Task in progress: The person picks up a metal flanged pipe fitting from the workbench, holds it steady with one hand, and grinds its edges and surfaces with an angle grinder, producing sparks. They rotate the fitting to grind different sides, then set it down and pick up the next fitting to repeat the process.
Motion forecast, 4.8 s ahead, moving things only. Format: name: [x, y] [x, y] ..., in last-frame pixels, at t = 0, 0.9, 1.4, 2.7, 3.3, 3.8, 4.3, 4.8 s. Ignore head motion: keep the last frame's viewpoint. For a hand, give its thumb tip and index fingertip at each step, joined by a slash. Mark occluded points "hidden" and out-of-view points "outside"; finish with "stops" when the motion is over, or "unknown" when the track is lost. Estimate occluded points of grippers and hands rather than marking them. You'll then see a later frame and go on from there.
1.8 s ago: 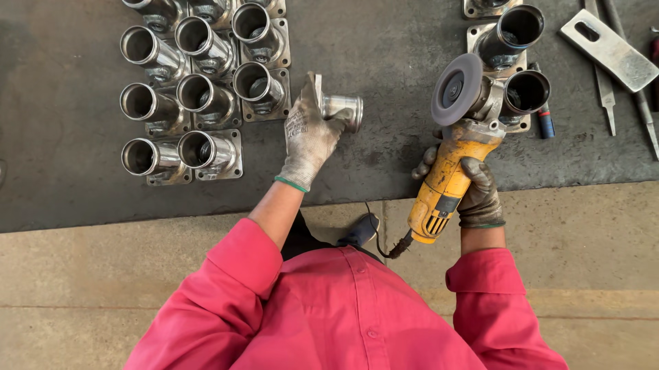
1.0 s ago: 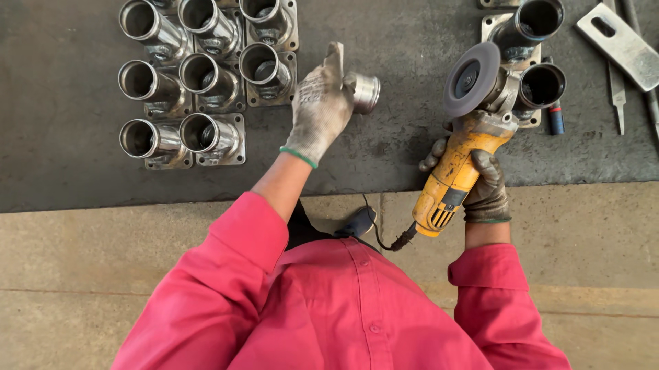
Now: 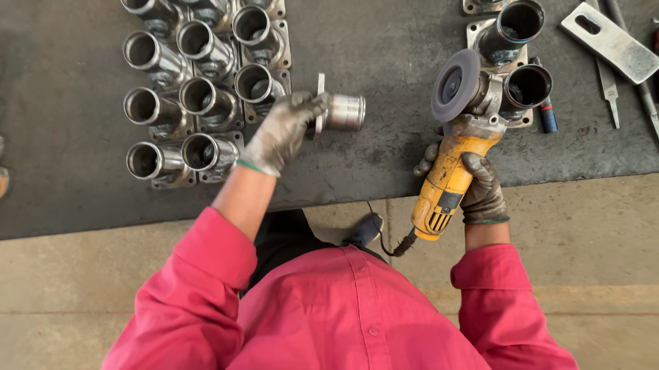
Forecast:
yellow angle grinder: [461, 147] [457, 153] [413, 158] [379, 163] [378, 155] [386, 144] [397, 138] [385, 144]
steel flanged pipe fitting: [338, 110] [332, 119] [331, 126] [328, 145] [324, 147] [327, 144] [330, 137] [326, 138]
left hand: [323, 104]/[325, 98] [323, 124]/[326, 122] [330, 154]/[334, 139] [333, 178]/[332, 168] [330, 180]/[331, 165] [332, 180]/[332, 160] [330, 173]/[330, 155] [329, 171]/[327, 154]
right hand: [469, 158]/[441, 130] [456, 155]/[443, 134] [394, 187]/[424, 145] [375, 200]/[402, 165] [375, 190]/[405, 143] [379, 180]/[413, 143] [382, 173]/[418, 137] [377, 180]/[409, 144]

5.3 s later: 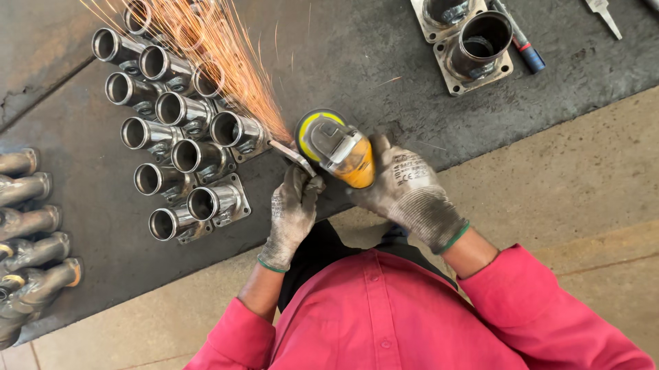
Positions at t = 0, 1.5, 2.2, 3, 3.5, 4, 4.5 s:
yellow angle grinder: [348, 157] [354, 150] [357, 142] [359, 140] [346, 153] [348, 152] [363, 137]
steel flanged pipe fitting: [299, 153] [303, 154] [302, 149] [302, 147] [300, 149] [296, 147] [300, 139]
left hand: [313, 180]/[311, 172] [307, 170]/[305, 171] [304, 165]/[296, 174] [299, 159]/[294, 169] [298, 156]/[294, 163] [296, 153]/[293, 159] [295, 149]/[288, 159]
right hand: [353, 193]/[376, 146] [355, 186]/[381, 145] [356, 179]/[381, 138] [358, 178]/[384, 139] [349, 186]/[374, 146] [347, 185]/[373, 147] [355, 174]/[382, 133]

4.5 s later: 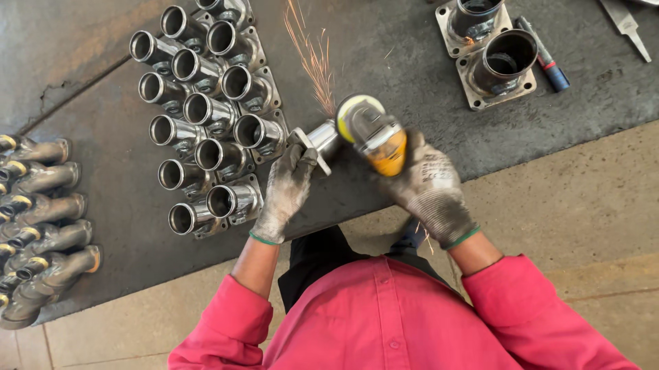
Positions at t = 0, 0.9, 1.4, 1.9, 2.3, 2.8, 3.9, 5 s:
yellow angle grinder: [382, 144] [375, 152] [362, 161] [374, 148] [376, 147] [375, 146] [376, 143] [369, 150]
left hand: [313, 152]/[306, 161] [312, 149]/[305, 157] [304, 147]/[304, 157] [303, 142]/[308, 149] [295, 136]/[301, 133] [298, 137]/[303, 134] [289, 132]/[297, 141] [288, 127]/[291, 136]
right hand: [371, 180]/[401, 141] [361, 184]/[386, 138] [357, 189]/[383, 145] [363, 178]/[392, 134] [364, 178]/[393, 141] [365, 179]/[393, 145] [362, 174]/[386, 142] [359, 179]/[386, 135]

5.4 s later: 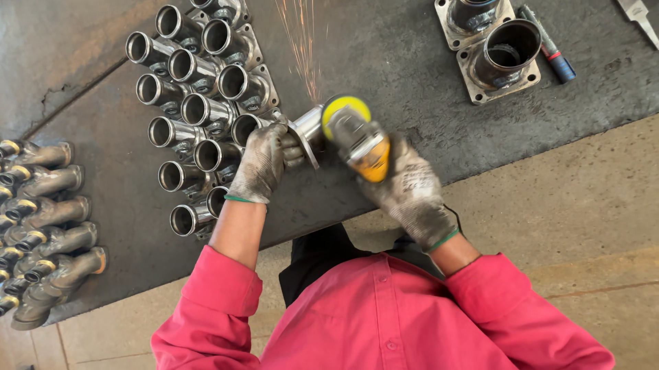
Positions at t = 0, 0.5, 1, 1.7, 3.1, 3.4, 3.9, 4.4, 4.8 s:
yellow angle grinder: [367, 150] [373, 142] [374, 141] [377, 144] [376, 129] [377, 125] [374, 145] [370, 147] [373, 151]
steel flanged pipe fitting: [310, 132] [309, 128] [313, 129] [317, 131] [324, 143] [325, 141] [318, 139] [313, 131] [314, 130]
left hand: [284, 120]/[285, 131] [282, 119]/[290, 130] [299, 121]/[306, 129] [310, 132]/[307, 139] [324, 158]/[318, 155] [321, 156]/[316, 154] [318, 144]/[313, 150] [309, 127]/[308, 136] [307, 124]/[310, 134]
right hand: [356, 176]/[368, 138] [363, 173]/[392, 134] [364, 172]/[397, 133] [367, 177]/[394, 140] [372, 168]/[405, 123] [367, 153]/[389, 111] [366, 176]/[394, 138] [363, 178]/[391, 140] [364, 181]/[391, 141]

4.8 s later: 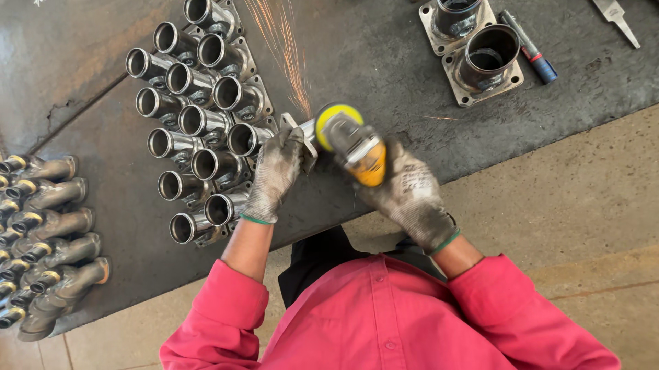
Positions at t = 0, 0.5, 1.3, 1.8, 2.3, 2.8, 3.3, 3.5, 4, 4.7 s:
yellow angle grinder: [364, 155] [370, 149] [420, 133] [445, 118] [436, 117] [440, 121] [439, 119] [437, 120] [437, 120] [433, 124]
steel flanged pipe fitting: [307, 137] [307, 133] [320, 152] [317, 148] [317, 142] [316, 114] [320, 145] [320, 145] [321, 145] [310, 155]
left hand: [300, 132]/[303, 141] [293, 124]/[300, 131] [314, 165]/[313, 162] [313, 174]/[301, 141] [316, 154]/[299, 128] [309, 134]/[309, 116] [331, 172]/[284, 141] [341, 172]/[301, 126] [287, 142]/[302, 137] [307, 193]/[303, 173]
right hand: [356, 185]/[380, 145] [361, 182]/[389, 145] [407, 129]/[409, 110] [458, 118]/[421, 109] [449, 120]/[416, 108] [449, 121]/[419, 107] [449, 122]/[421, 110] [447, 123]/[419, 108] [446, 123]/[419, 109] [438, 124]/[415, 109]

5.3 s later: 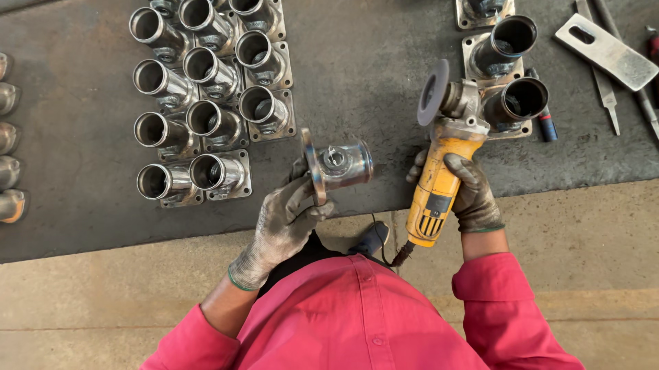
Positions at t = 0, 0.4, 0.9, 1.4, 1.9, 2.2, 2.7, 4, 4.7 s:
yellow angle grinder: [447, 157] [437, 169] [449, 167] [447, 171] [447, 172] [441, 173] [405, 151] [387, 153] [405, 175]
steel flanged pipe fitting: [337, 164] [322, 164] [330, 168] [332, 172] [327, 170] [326, 177] [313, 150] [312, 147] [319, 150]
left hand: [326, 208]/[324, 189] [318, 203]/[315, 188] [325, 203]/[314, 187] [343, 194]/[347, 157] [341, 197]/[354, 180] [336, 217]/[299, 139] [321, 187]/[288, 120] [318, 182]/[285, 112] [319, 180]/[292, 113]
right hand: [450, 156]/[431, 139] [429, 168]/[425, 152] [445, 167]/[438, 149] [442, 169]/[435, 151] [443, 169]/[435, 153] [431, 171]/[432, 153] [394, 183]/[424, 140] [382, 185]/[410, 145] [389, 208]/[421, 167]

